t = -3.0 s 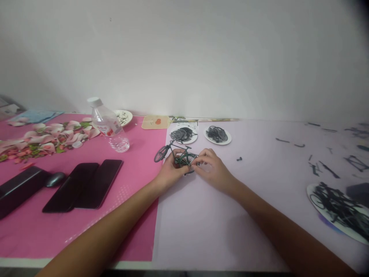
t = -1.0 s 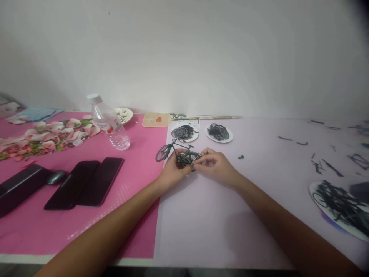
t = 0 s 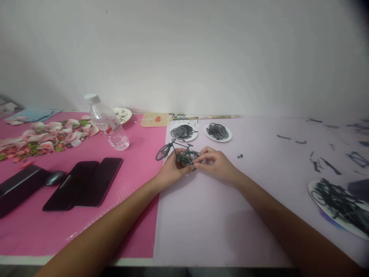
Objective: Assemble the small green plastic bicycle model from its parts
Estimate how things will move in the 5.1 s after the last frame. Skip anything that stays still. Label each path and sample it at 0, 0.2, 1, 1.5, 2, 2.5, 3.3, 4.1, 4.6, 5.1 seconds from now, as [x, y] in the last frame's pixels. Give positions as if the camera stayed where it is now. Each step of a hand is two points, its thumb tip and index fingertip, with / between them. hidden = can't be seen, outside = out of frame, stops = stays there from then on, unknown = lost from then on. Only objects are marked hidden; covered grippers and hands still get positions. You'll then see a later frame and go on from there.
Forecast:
left hand: [196, 165]/[186, 153] [197, 165]/[186, 152] [195, 165]/[187, 153] [194, 166]/[189, 154] [192, 165]/[190, 155] [192, 162]/[191, 155] [194, 161]/[192, 158] [192, 163]/[190, 155] [192, 164]/[189, 155] [191, 162]/[187, 152]
right hand: [195, 164]/[194, 163] [195, 163]/[194, 163] [196, 161]/[194, 162] [195, 161]/[195, 162] [196, 161]/[194, 162] [196, 161]/[194, 161] [196, 160]/[195, 161] [196, 161]/[194, 161] [200, 153]/[197, 156] [206, 155]/[208, 158]

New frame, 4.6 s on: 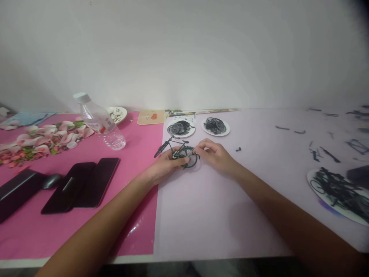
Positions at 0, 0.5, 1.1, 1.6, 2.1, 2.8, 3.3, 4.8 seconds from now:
green model bicycle: [178, 151] [176, 150] [178, 151] [177, 151] [177, 151] [177, 151] [173, 149] [169, 149]
small black screwdriver: hidden [206, 151] [211, 139] [201, 152] [201, 152] [200, 156] stops
left hand: [189, 160]/[187, 151] [188, 158]/[185, 148] [191, 160]/[185, 149] [191, 160]/[185, 149] [191, 160]/[185, 149] [191, 160]/[184, 148] [192, 157]/[182, 146] [184, 155]/[175, 145]
right hand: [196, 148]/[194, 152] [204, 150]/[206, 153] [209, 137]/[210, 138] [197, 153]/[199, 153] [195, 154]/[196, 154] [196, 156]/[193, 156] stops

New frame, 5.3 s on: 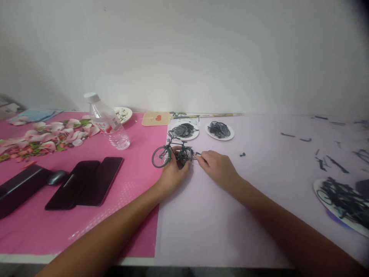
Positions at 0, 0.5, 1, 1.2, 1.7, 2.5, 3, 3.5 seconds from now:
green model bicycle: [174, 152] [173, 152] [174, 153] [173, 153] [173, 152] [175, 152] [185, 157] [204, 147]
small black screwdriver: [202, 159] [200, 160] [200, 160] [201, 161] [201, 161] [206, 158] [210, 147] [227, 141]
left hand: [189, 160]/[182, 149] [187, 160]/[180, 148] [188, 161]/[182, 149] [188, 160]/[181, 148] [188, 160]/[181, 148] [190, 161]/[181, 148] [198, 171]/[192, 157] [137, 138]/[131, 139]
right hand: [198, 157]/[204, 165] [198, 162]/[200, 162] [198, 157]/[205, 169] [196, 161]/[200, 163] [197, 161]/[200, 164] [203, 155]/[209, 164] [199, 155]/[211, 157] [212, 142]/[224, 148]

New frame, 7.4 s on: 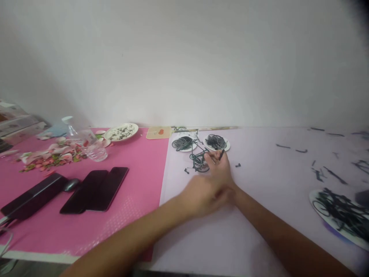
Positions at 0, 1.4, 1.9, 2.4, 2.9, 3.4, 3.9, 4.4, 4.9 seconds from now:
green model bicycle: [198, 156] [183, 156] [178, 151] [175, 148] [175, 148] [174, 148] [176, 149] [177, 150] [182, 152]
small black screwdriver: [222, 153] [210, 157] [218, 154] [208, 162] stops
left hand: [228, 195]/[232, 192] [193, 166]/[185, 160] [187, 160]/[180, 154] [184, 159]/[179, 155] [180, 156]/[179, 155] [179, 156]/[177, 153] [182, 159]/[179, 155] [184, 160]/[182, 157] [188, 163]/[186, 159]
right hand: [206, 154]/[217, 157] [209, 167]/[200, 164] [213, 150]/[210, 155] [200, 162]/[198, 162] [196, 166]/[196, 168] [198, 167]/[195, 165] [198, 168]/[191, 167] [192, 168]/[192, 170] [191, 166]/[191, 168]

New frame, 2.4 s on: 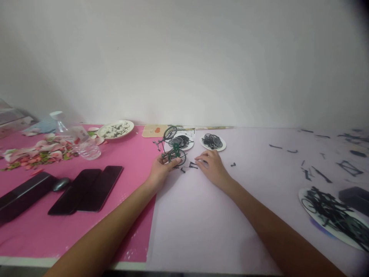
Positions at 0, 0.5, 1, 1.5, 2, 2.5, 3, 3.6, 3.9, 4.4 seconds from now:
green model bicycle: [172, 147] [171, 147] [170, 146] [172, 147] [173, 148] [179, 151] [178, 151] [180, 152] stops
left hand: [180, 158]/[175, 154] [177, 155]/[176, 154] [176, 155]/[173, 152] [178, 157]/[176, 154] [180, 159]/[178, 156] [184, 162]/[183, 158] [184, 162]/[182, 159] [189, 171]/[183, 160] [189, 170]/[183, 160] [190, 170]/[185, 163]
right hand: [196, 161]/[195, 160] [192, 165]/[192, 167] [195, 166]/[191, 164] [195, 166]/[187, 166] [188, 167]/[189, 169] stops

